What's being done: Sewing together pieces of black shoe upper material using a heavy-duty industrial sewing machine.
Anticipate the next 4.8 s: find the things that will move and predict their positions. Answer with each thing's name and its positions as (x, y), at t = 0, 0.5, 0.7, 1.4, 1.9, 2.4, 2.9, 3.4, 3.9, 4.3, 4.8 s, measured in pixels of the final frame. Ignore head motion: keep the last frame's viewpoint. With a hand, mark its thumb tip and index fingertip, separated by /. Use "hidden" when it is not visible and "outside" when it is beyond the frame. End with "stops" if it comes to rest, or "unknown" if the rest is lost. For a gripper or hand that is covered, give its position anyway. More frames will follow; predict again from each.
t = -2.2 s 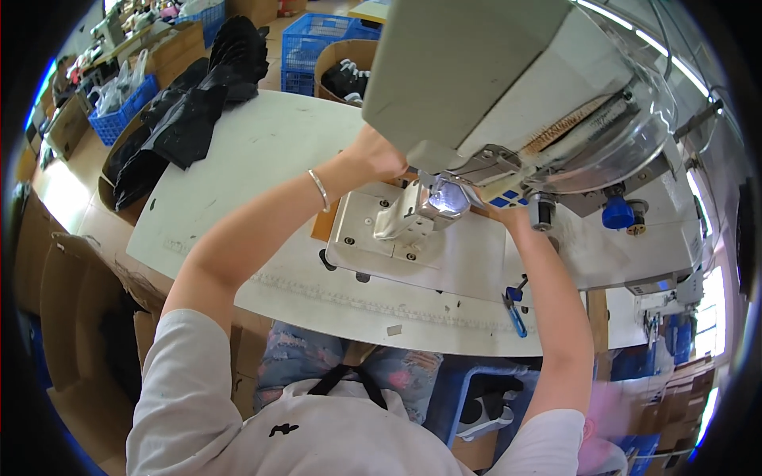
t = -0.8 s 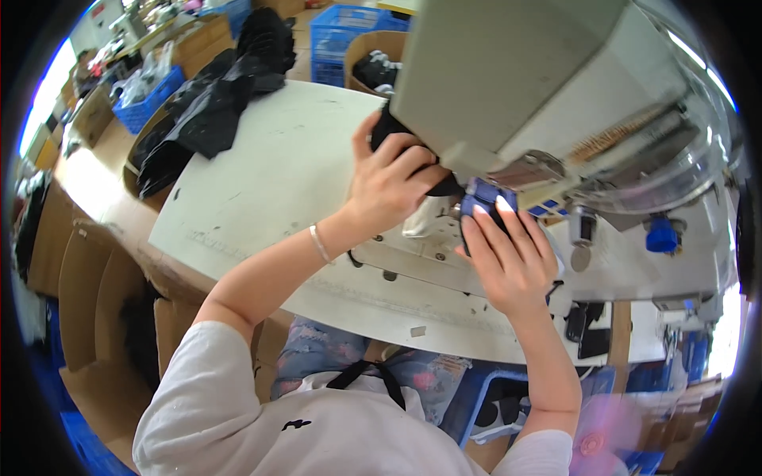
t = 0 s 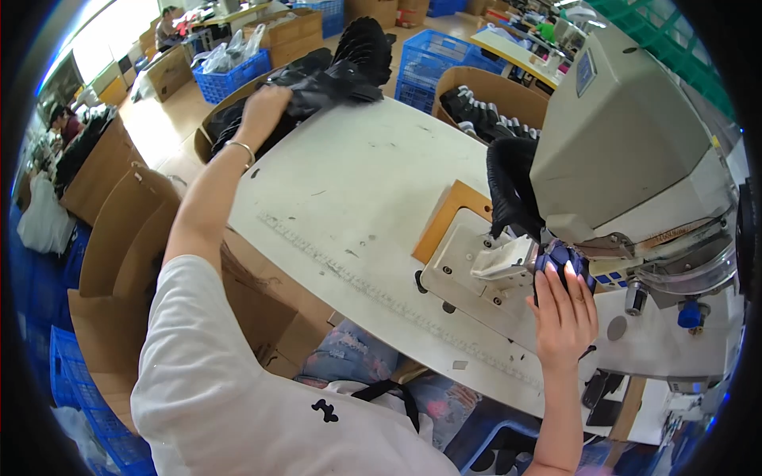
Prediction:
black shoe upper piece with white label: (531, 223) (524, 223) (523, 223) (522, 228) (525, 230) (530, 240) (547, 249) (549, 251) stops
black and grey molded shoe side panel: (319, 90) (380, 206) (400, 207) (400, 207) (400, 207) (389, 225) (470, 271) (476, 249) (477, 244) (478, 246) (484, 252)
left hand: (278, 104)/(286, 94) (364, 286)/(384, 267) (432, 255)/(439, 233) (489, 146)/(508, 153) (507, 138)/(525, 147) (428, 235)/(414, 204) (498, 176)/(494, 172) (511, 161)/(516, 148) (517, 157)/(521, 145) (513, 158)/(519, 148) (503, 166)/(509, 157)
right hand: (524, 295)/(542, 275) (520, 294)/(537, 276) (519, 292)/(536, 276) (518, 292)/(535, 276) (519, 289)/(537, 274) (518, 288)/(536, 274) (529, 290)/(535, 276) (531, 292)/(534, 281) (532, 295)/(535, 283) (536, 295)/(536, 285) (539, 294)/(541, 283)

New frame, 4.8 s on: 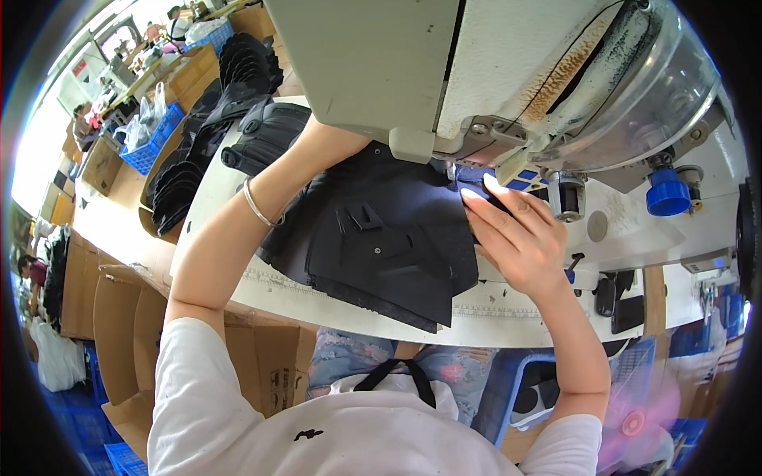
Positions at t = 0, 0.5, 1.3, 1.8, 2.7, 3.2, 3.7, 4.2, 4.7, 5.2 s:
black shoe upper piece with white label: (474, 178) (477, 178) (480, 183) (484, 183) (485, 193) (487, 191) (486, 186) (487, 190) stops
black and grey molded shoe side panel: (361, 217) (363, 213) (358, 202) (332, 202) (343, 180) (335, 186) (332, 183) (332, 182) (327, 189) (334, 187)
left hand: (385, 112)/(388, 100) (388, 108)/(390, 93) (415, 262)/(440, 230) (442, 276)/(455, 249) (399, 246)/(416, 220) (418, 261)/(430, 237) (420, 249)/(431, 227) (412, 241)/(434, 224) (418, 230)/(433, 211) (415, 249)/(437, 229)
right hand: (480, 226)/(474, 215) (474, 226)/(468, 215) (468, 233)/(477, 222) (485, 234)/(485, 231) (473, 244)/(467, 229) (471, 242)/(466, 229) (464, 238)/(469, 226) (455, 242)/(471, 233) stops

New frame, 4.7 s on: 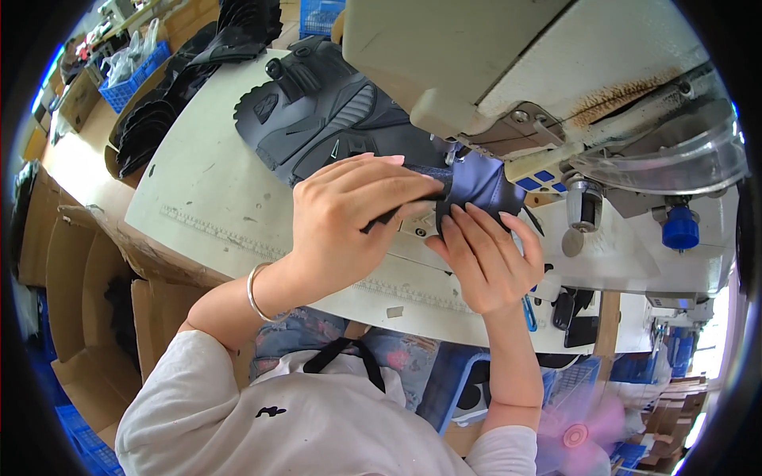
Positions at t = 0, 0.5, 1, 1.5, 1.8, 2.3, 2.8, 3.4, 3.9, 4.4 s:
black shoe upper piece with white label: (480, 184) (479, 184) (479, 180) (479, 187) (480, 187) (480, 187) (479, 182) (480, 177) (477, 174) (473, 171)
black and grey molded shoe side panel: (339, 137) (342, 135) (343, 127) (347, 133) (346, 133) (345, 133) (340, 131) (343, 121) (341, 115) (340, 109)
left hand: (402, 208)/(424, 193) (393, 228)/(421, 212) (396, 214)/(423, 198) (412, 219)/(423, 205) (414, 217)/(425, 207) (413, 218)/(426, 208) (414, 218)/(427, 209) (419, 202)/(427, 195) (427, 188)/(434, 180) (419, 189)/(435, 180)
right hand: (436, 230)/(452, 225) (432, 231)/(450, 225) (438, 230)/(451, 220) (454, 238)/(454, 228) (455, 240)/(454, 229) (456, 238)/(455, 227) (461, 228)/(458, 216) (462, 218)/(461, 207) (463, 212)/(462, 198) (466, 201)/(464, 187)

